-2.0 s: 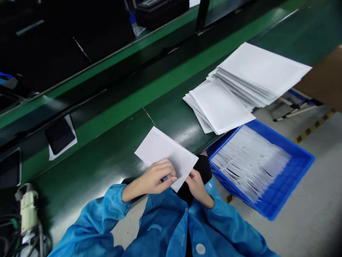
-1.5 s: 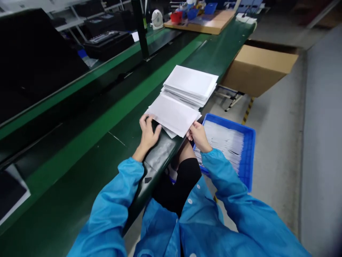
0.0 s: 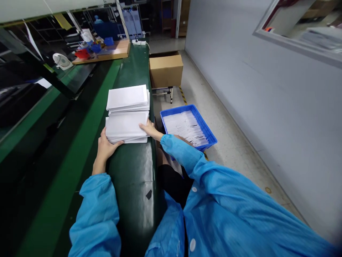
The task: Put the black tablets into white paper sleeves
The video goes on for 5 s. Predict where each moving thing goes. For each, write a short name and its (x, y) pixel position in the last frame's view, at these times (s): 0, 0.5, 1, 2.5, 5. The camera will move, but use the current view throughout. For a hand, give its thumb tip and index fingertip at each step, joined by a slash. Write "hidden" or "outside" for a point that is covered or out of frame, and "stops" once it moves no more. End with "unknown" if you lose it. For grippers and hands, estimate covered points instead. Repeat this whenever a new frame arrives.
left hand: (122, 141)/(105, 127) (122, 138)/(103, 131) (163, 171)/(157, 176) (167, 169)/(158, 175) (150, 80)/(147, 77)
right hand: (138, 125)/(140, 117) (141, 126)/(147, 118) (161, 149)/(161, 148) (172, 158)/(173, 158) unknown

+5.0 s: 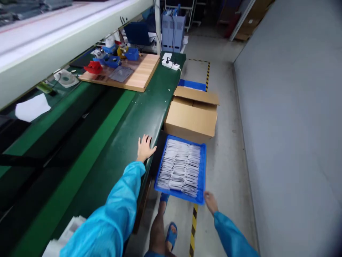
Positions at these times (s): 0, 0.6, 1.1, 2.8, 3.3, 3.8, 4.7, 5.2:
brown cardboard box: (192, 116) (198, 113) hidden outside outside outside outside outside
left hand: (154, 145)/(152, 136) (156, 146)/(152, 138) (158, 141)/(155, 135) outside outside outside/(164, 251) (146, 245)/(141, 232) outside

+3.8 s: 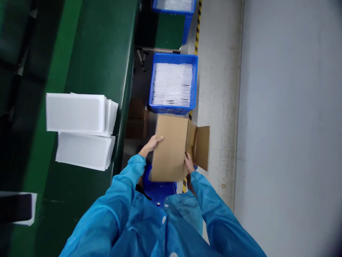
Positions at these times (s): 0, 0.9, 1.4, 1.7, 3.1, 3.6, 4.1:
brown cardboard box: (177, 148) (173, 153) (172, 156) (173, 156) (177, 146) (170, 152) (155, 184)
black tablet: (15, 208) (15, 208) (15, 208) (15, 208) (15, 208) (15, 208) (18, 184)
white paper sleeve: (19, 210) (19, 210) (19, 210) (19, 210) (19, 210) (19, 210) (26, 182)
left hand: (165, 138)/(164, 138) (152, 145)/(147, 142) (167, 159)/(165, 158) (166, 179)/(171, 169) (170, 180)/(173, 175) (56, 208)/(55, 204) (40, 186)/(46, 180)
right hand: (180, 152)/(182, 149) (167, 152)/(170, 148) (168, 174)/(166, 171) (184, 178)/(182, 173) (176, 166)/(182, 156) (160, 155)/(162, 152) (150, 163)/(154, 159)

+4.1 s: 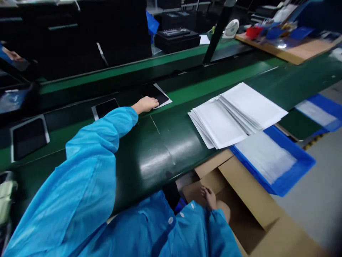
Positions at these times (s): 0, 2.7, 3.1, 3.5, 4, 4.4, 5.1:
black tablet: (154, 94) (183, 168) (193, 170) (188, 178) (190, 181) (171, 190) hidden
white paper sleeve: (158, 97) (138, 148) (141, 148) (136, 155) (136, 155) (141, 155) (155, 171)
left hand: (151, 106)/(156, 107) (146, 151)/(144, 145) (155, 167)/(155, 169) (154, 164)/(154, 167) (153, 164)/(154, 166) (155, 166)/(155, 169) (167, 195)/(166, 199)
right hand: (203, 184)/(205, 186) (194, 183)/(196, 172) (201, 187)/(203, 181) (196, 193)/(200, 186) (196, 198)/(202, 188) (176, 206)/(178, 196) (171, 188)/(179, 182)

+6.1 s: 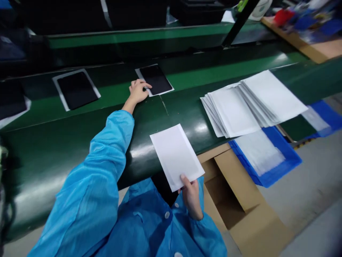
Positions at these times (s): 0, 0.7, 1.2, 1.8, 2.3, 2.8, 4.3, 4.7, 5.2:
white paper sleeve: (177, 157) (240, 109) (237, 111) stops
black tablet: (156, 79) (139, 76) (200, 151) (234, 169) (234, 174) (216, 170) (212, 173) (211, 171) (207, 168)
white paper sleeve: (154, 81) (139, 78) (196, 156) (163, 128) (160, 135) (163, 134) (168, 145) (147, 134) (175, 146)
left hand: (147, 93)/(149, 89) (150, 82)/(152, 87) (177, 151)/(182, 153) (142, 142)/(144, 142) (145, 146)/(144, 143) (149, 144)/(147, 143) (148, 126)/(147, 130) (117, 120)/(115, 125) (166, 142)/(167, 137)
right hand: (182, 174)/(182, 168) (252, 126)/(261, 129) (197, 154)/(192, 148) (212, 169)/(213, 163) (207, 169)/(206, 161) (200, 169)/(199, 161) (209, 175)/(208, 167) (208, 174)/(208, 166) (211, 172)/(210, 167)

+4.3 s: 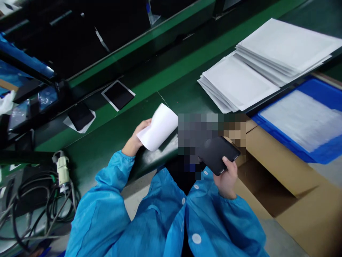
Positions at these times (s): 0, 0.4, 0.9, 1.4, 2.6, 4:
white paper sleeve: (158, 127) (150, 127) (163, 122) (158, 119) (159, 116) (157, 120)
left hand: (151, 121)/(153, 125) (128, 123)/(127, 127) (171, 132)/(172, 127) (177, 128)/(176, 125) (175, 134)/(175, 134) (172, 129)/(173, 131)
right hand: (223, 156)/(222, 148) (222, 155)/(222, 148) (224, 153)/(223, 148) (227, 159)/(227, 152) (226, 158)/(226, 152) (210, 162)/(217, 154)

